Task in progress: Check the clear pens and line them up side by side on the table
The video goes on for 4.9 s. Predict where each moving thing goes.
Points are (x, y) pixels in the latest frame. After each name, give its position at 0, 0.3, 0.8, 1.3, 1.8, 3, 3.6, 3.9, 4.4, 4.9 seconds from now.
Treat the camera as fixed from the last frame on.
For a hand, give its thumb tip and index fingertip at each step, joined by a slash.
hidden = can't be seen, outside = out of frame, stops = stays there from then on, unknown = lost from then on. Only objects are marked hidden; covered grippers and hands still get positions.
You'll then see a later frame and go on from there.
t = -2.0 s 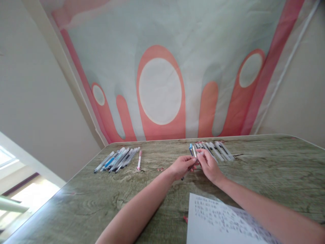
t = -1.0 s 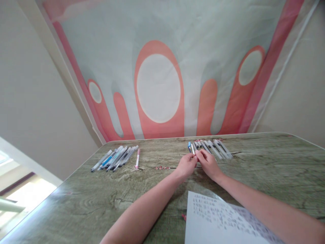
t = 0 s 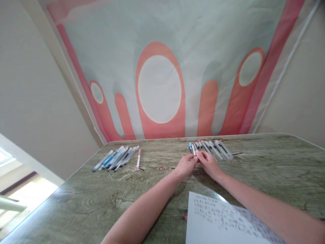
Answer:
clear pen barrel: hidden hidden hidden (188, 176) (188, 175) (187, 154) hidden hidden hidden (179, 153)
left hand: (198, 157)/(200, 163) (198, 157)/(200, 162) (198, 157)/(200, 163) (199, 155)/(199, 162) (198, 155)/(200, 162) (197, 156)/(195, 155) (184, 145)/(183, 145) (186, 143)/(185, 143) (188, 142)/(187, 144) (186, 139)/(186, 142)

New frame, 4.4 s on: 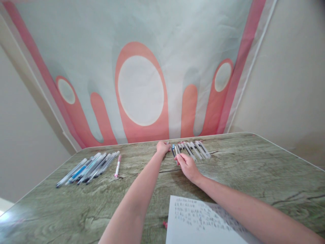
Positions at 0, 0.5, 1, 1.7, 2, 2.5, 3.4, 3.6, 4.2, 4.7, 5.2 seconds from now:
clear pen barrel: hidden (162, 157) (170, 159) (168, 160) (168, 158) (167, 158) (175, 149) stops
left hand: (171, 145)/(170, 147) (169, 143)/(169, 146) (167, 147)/(172, 146) (163, 147)/(164, 149) (161, 148)/(162, 151) (161, 148)/(161, 151) (170, 150)/(170, 150) (169, 150)/(169, 150) (170, 149)/(170, 149) (170, 148)/(171, 149) (159, 145)/(157, 141)
right hand: (179, 156)/(176, 162) (178, 156)/(175, 162) (171, 164)/(172, 165) (171, 166)/(172, 168) (171, 166)/(172, 168) (172, 165)/(173, 168) (178, 155)/(178, 158) stops

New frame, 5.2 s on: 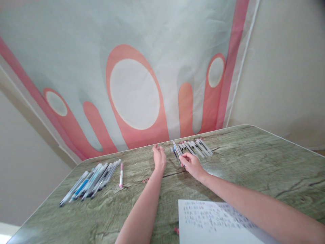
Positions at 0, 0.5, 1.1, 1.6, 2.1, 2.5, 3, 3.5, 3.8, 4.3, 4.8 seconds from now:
clear pen barrel: (178, 152) (177, 153) (175, 154) (169, 152) stops
left hand: (161, 148)/(158, 145) (166, 154)/(163, 145) (171, 148)/(175, 147) (162, 147)/(164, 144) (163, 148)/(164, 145) (163, 148)/(165, 145) (162, 148)/(162, 147) stops

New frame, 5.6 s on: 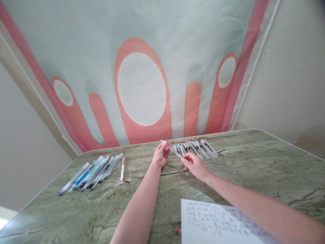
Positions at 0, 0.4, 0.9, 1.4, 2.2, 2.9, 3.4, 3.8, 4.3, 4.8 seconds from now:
clear pen barrel: (171, 148) (164, 147) (165, 153) (177, 160) (173, 160) stops
thin ink refill: hidden (179, 157) (178, 143) (176, 143) (170, 153) (174, 160) (174, 159) (174, 159) (174, 159) hidden
left hand: (166, 144)/(166, 144) (156, 141)/(158, 142) (163, 143)/(164, 146) (178, 152)/(174, 152) (171, 146)/(172, 148) (173, 152)/(172, 155) (172, 151)/(172, 152) (170, 149)/(171, 151) (166, 147)/(168, 149) (166, 147)/(167, 149)
right hand: (183, 159)/(183, 161) (183, 162)/(183, 164) (187, 156)/(186, 159) (187, 156)/(187, 159) (184, 158)/(184, 157) (182, 161)/(183, 160) (179, 152)/(176, 151) (175, 152)/(174, 153) (172, 152)/(173, 154) (172, 153)/(173, 154)

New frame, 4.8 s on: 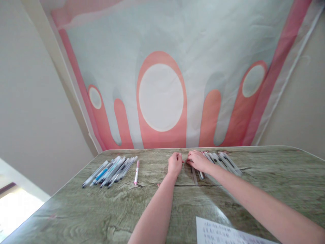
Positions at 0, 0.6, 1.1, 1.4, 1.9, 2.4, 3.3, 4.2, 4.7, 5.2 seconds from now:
clear pen with black ink: (127, 168) (127, 168) (130, 164) (131, 161) (134, 157) (194, 169) (194, 175) (210, 201) (211, 202) (209, 204)
clear pen cap: hidden hidden hidden hidden hidden (189, 158) (187, 168) (194, 174) (192, 173) (180, 163)
left hand: (180, 154)/(182, 156) (175, 153)/(175, 152) (138, 164)/(135, 165) (132, 164)/(130, 165) (134, 161)/(134, 161) (197, 171)/(199, 173) (187, 167)/(193, 169) (196, 175)/(202, 177) (192, 171)/(197, 174) (183, 162)/(183, 164)
right hand: (186, 162)/(187, 163) (191, 190)/(188, 195) (189, 217)/(185, 222) (189, 218)/(185, 222) (190, 215)/(186, 219) (202, 180)/(195, 186) (199, 181)/(198, 190) (199, 179)/(198, 185) (197, 179)/(194, 181) (199, 181)/(195, 184)

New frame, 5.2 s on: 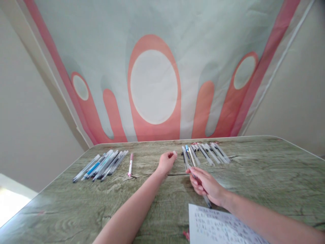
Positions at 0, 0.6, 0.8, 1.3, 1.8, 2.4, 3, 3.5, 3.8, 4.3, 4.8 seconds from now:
clear pen cap: (175, 154) (177, 146) (178, 147) (179, 148) stops
left hand: (177, 153)/(177, 155) (179, 148)/(178, 147) (180, 148)/(179, 146) (181, 147)/(181, 148) (181, 146)/(181, 147) (190, 162)/(190, 165) (190, 159)/(189, 165) (179, 150)/(180, 154) (179, 147)/(179, 147) (181, 149)/(181, 150) (181, 149)/(181, 150)

